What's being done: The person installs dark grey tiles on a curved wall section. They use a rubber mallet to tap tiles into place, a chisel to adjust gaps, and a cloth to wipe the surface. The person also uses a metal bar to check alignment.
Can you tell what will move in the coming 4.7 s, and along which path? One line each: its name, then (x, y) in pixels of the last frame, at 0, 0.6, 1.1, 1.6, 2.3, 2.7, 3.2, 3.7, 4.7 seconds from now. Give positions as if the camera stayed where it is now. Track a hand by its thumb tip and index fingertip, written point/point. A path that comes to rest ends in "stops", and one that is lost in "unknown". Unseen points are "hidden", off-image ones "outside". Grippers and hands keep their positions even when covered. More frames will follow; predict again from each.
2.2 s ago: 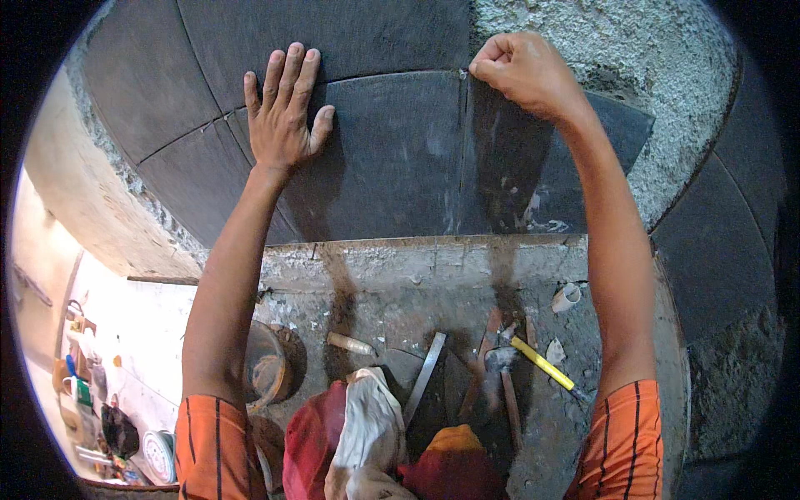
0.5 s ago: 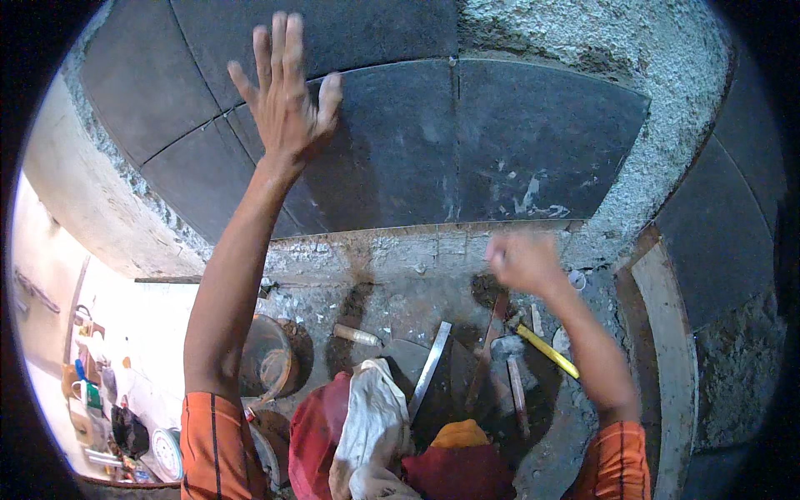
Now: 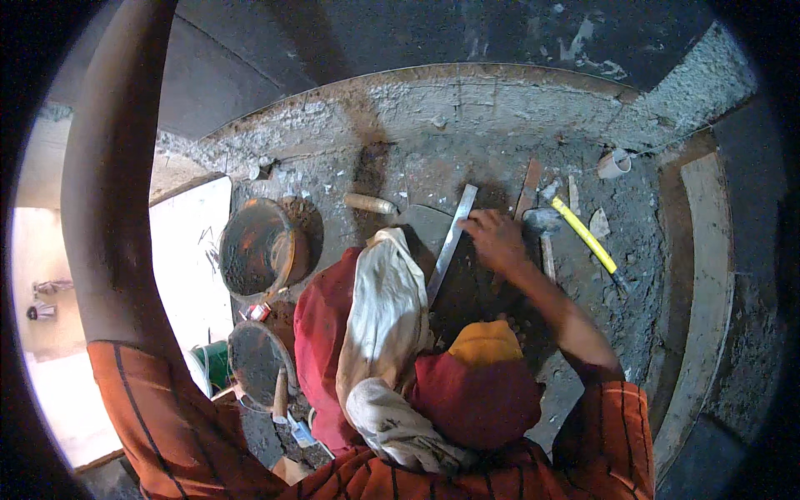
rubber mallet with wooden handle: (546, 244) (530, 243) (556, 227) hidden hidden hidden hidden hidden hidden
right hand: (474, 240)/(464, 228) (514, 234)/(525, 222) (563, 233)/(566, 233) unknown

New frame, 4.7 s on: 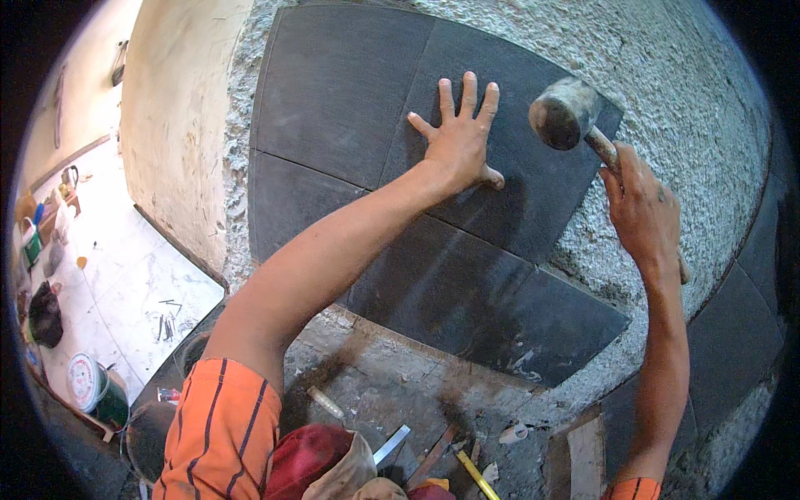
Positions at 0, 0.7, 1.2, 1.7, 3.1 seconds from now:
rubber mallet with wooden handle: (602, 150) (607, 163) (647, 292) (608, 291) (616, 168)
left hand: (500, 185)/(494, 88) (500, 182)/(502, 87) (486, 175)/(490, 74) (493, 182)/(501, 81) (506, 176)/(518, 92)
right hand: (614, 175)/(623, 155) (618, 190)/(628, 175) (656, 267)/(650, 255) (633, 300)/(624, 291) (617, 196)/(626, 187)

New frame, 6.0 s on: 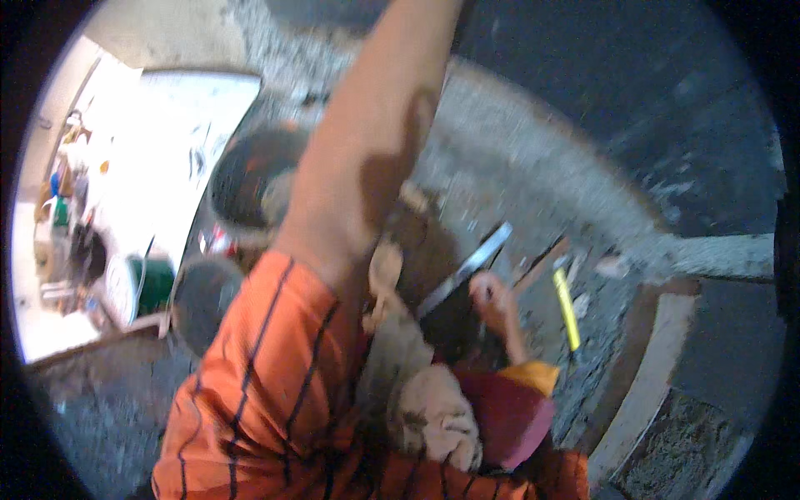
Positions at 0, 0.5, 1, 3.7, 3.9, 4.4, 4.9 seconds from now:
rubber mallet with wooden handle: (482, 295) hidden hidden (514, 319) (514, 319) (514, 319) hidden
yellow-handled hammer: (566, 309) (566, 309) (566, 309) (566, 309) (566, 309) (563, 293) (639, 199)
right hand: (478, 286)/(475, 288) (506, 290)/(508, 292) (505, 276)/(508, 277) (518, 321)/(521, 316) (524, 313)/(527, 308) (561, 316)/(570, 319) (613, 235)/(616, 236)

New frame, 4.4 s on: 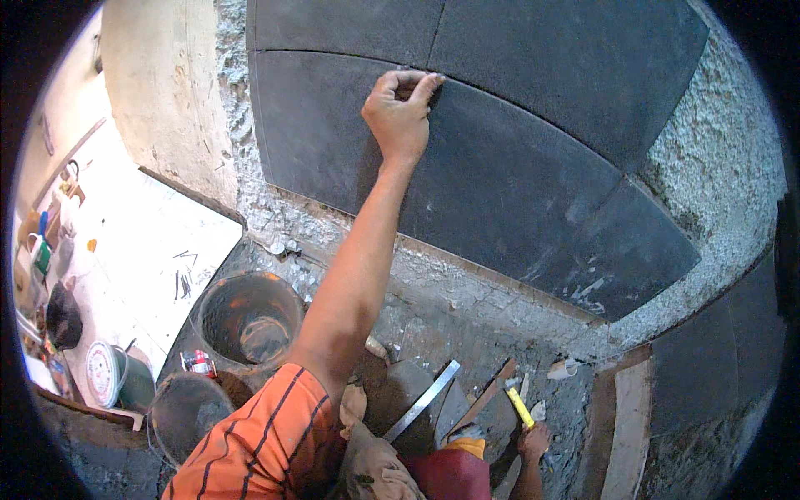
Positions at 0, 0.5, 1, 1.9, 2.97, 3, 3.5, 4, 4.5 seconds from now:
yellow-handled hammer: (520, 406) (556, 311) (509, 159) (503, 154) (511, 412) (512, 411) (520, 248) (495, 158) (529, 298)
left hand: (431, 74)/(426, 78) (446, 80)/(433, 85) (450, 84)/(439, 85) (445, 81)/(438, 83) (444, 83)/(430, 85) (444, 82)/(430, 84) (452, 81)/(437, 84) (446, 78)/(435, 83) (456, 85)/(441, 85)
right hand: (523, 426)/(534, 426) (540, 346)/(546, 345) (508, 208)/(522, 204) (508, 205)/(521, 198) (503, 432)/(505, 437) (503, 433)/(505, 439) (518, 288)/(518, 287) (495, 203)/(505, 201) (522, 330)/(527, 332)

